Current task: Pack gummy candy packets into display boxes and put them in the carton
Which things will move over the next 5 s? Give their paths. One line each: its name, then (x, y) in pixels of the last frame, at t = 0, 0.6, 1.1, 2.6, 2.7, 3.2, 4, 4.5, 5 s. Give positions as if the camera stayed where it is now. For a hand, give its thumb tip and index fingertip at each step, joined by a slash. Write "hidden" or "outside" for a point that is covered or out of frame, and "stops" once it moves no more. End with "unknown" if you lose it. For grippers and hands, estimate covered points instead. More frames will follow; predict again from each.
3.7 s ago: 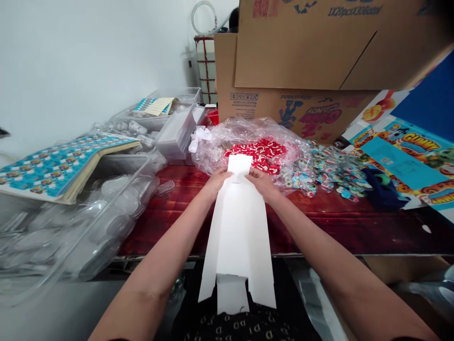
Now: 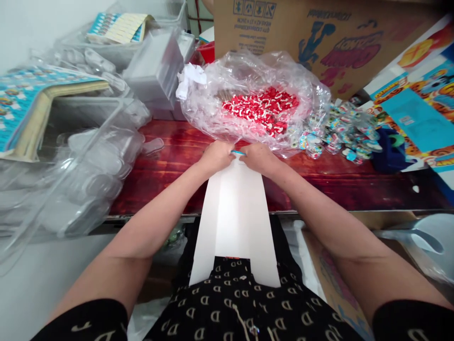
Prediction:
white and blue gummy display box: (236, 213) (237, 217) (238, 212) (221, 209) (222, 211) (227, 208) (238, 149) (248, 141) (255, 202)
right hand: (242, 159)/(238, 161) (234, 157)/(232, 152) (229, 156)/(231, 152) (243, 141)/(231, 137) (241, 144)/(233, 138) (250, 134)/(240, 131) (283, 124)/(281, 112) (288, 154)/(273, 145) (265, 170)/(261, 155)

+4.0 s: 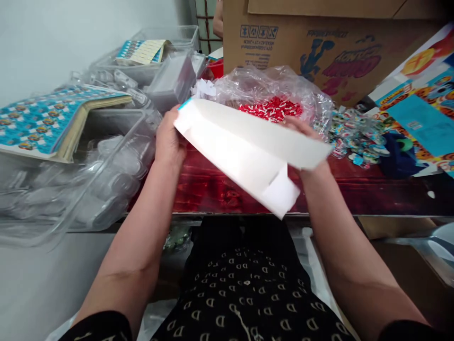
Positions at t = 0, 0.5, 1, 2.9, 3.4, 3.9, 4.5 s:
white and blue gummy display box: (245, 152) (254, 144) (261, 201) (262, 210) (265, 223) stops
left hand: (185, 110)/(189, 104) (204, 156)/(182, 144) (237, 172)/(222, 150) (246, 158)/(247, 162) (243, 165)/(247, 158) (237, 173)/(248, 175) (242, 172)/(244, 168)
right hand: (286, 128)/(284, 118) (291, 155)/(276, 147) (270, 170)/(266, 158) (252, 159)/(251, 156) (252, 162)/(252, 159) (253, 172)/(248, 170) (257, 170)/(252, 164)

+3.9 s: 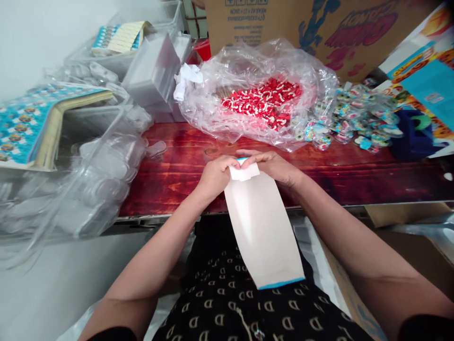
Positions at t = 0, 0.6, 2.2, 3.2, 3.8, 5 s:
white and blue gummy display box: (261, 224) (261, 223) (244, 226) (236, 225) (226, 224) (212, 178)
right hand: (246, 168)/(241, 165) (251, 165)/(246, 158) (231, 158)/(224, 160) (246, 146)/(234, 139) (238, 150)/(234, 148) (322, 128)/(319, 117)

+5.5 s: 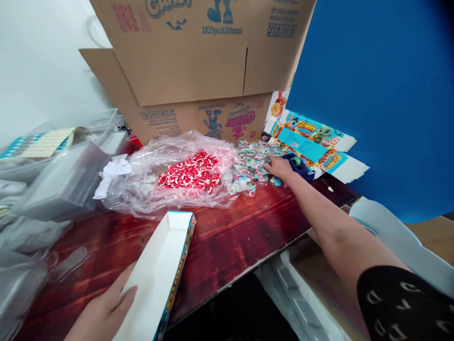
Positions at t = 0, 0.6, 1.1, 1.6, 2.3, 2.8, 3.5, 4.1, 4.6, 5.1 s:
white and blue gummy display box: (160, 270) (145, 277) stops
stack of gummy candy packets: hidden (249, 184) (241, 251) (235, 250) (234, 255) (233, 254) (217, 248) (219, 250) (216, 254) (227, 255)
gummy candy packet: hidden hidden (292, 208) (291, 214) (231, 255) (230, 256) (214, 254) (216, 257) (227, 245) (227, 241)
left hand: (134, 283)/(139, 264) (125, 300)/(126, 271) (228, 256)/(232, 241) (226, 253)/(229, 249) (225, 258)/(229, 251) (225, 258)/(223, 248) (222, 253)/(220, 244) (224, 255)/(224, 245) (223, 262)/(221, 252) (226, 268)/(226, 258)
right hand: (265, 164)/(268, 157) (248, 189)/(245, 183) (239, 259)/(229, 250) (287, 212)/(287, 204) (235, 241)/(229, 237) (237, 258)/(231, 240) (226, 265)/(223, 245) (224, 270)/(224, 248) (240, 245)/(239, 233) (242, 236)/(237, 223)

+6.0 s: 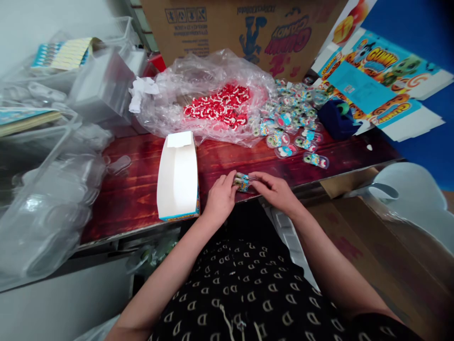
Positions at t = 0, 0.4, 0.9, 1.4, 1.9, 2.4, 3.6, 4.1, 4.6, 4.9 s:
stack of gummy candy packets: (243, 183) (247, 182) (249, 182) (248, 182) (249, 181) stops
gummy candy packet: (286, 151) (286, 151) (277, 150) (265, 150) (248, 176) hidden hidden hidden hidden hidden
gummy candy packet: (277, 140) (277, 140) (277, 140) (277, 140) (277, 140) (268, 145) hidden hidden hidden hidden
gummy candy packet: (316, 160) (316, 160) (316, 160) (316, 160) (316, 160) (316, 160) (305, 159) (252, 171) hidden hidden
left hand: (236, 186)/(238, 173) (240, 184)/(243, 179) (241, 185)/(244, 181) (241, 186)/(243, 181) (240, 185)/(242, 176) (243, 186)/(246, 178) (246, 191)/(248, 177) (245, 190)/(246, 168) (246, 192)/(248, 174) (246, 193)/(248, 175)
right hand: (252, 184)/(247, 176) (262, 173)/(256, 164) (285, 153)/(280, 147) (272, 155)/(265, 152) (258, 176)/(249, 175) (269, 151)/(269, 140) (304, 167)/(305, 160) (259, 168)/(253, 172) (300, 141)/(298, 139) (295, 144)/(299, 139)

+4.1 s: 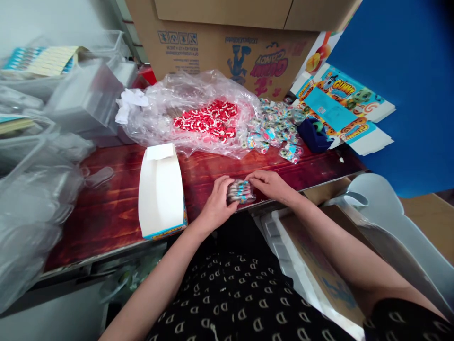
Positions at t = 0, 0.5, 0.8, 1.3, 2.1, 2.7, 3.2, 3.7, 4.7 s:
white and blue gummy display box: (162, 191) (162, 191) (162, 191) (162, 191) (162, 191) (162, 191) hidden hidden (184, 184)
stack of gummy candy packets: (241, 191) (242, 193) (242, 193) (243, 192) (243, 193) (243, 196) (153, 189) (170, 194) (170, 215)
gummy candy packet: (288, 154) (288, 152) (284, 155) (242, 182) hidden hidden hidden hidden hidden
left hand: (236, 202)/(236, 180) (236, 204)/(238, 186) (237, 204)/(239, 186) (238, 204)/(238, 182) (241, 205)/(239, 181) (237, 226)/(243, 198) unknown
right hand: (249, 180)/(243, 183) (285, 154)/(283, 152) (281, 157)/(284, 152) (247, 182)/(240, 185) (250, 182)/(239, 179) (246, 203)/(237, 186) (150, 196)/(148, 181) (166, 200)/(168, 189) (164, 218)/(169, 219)

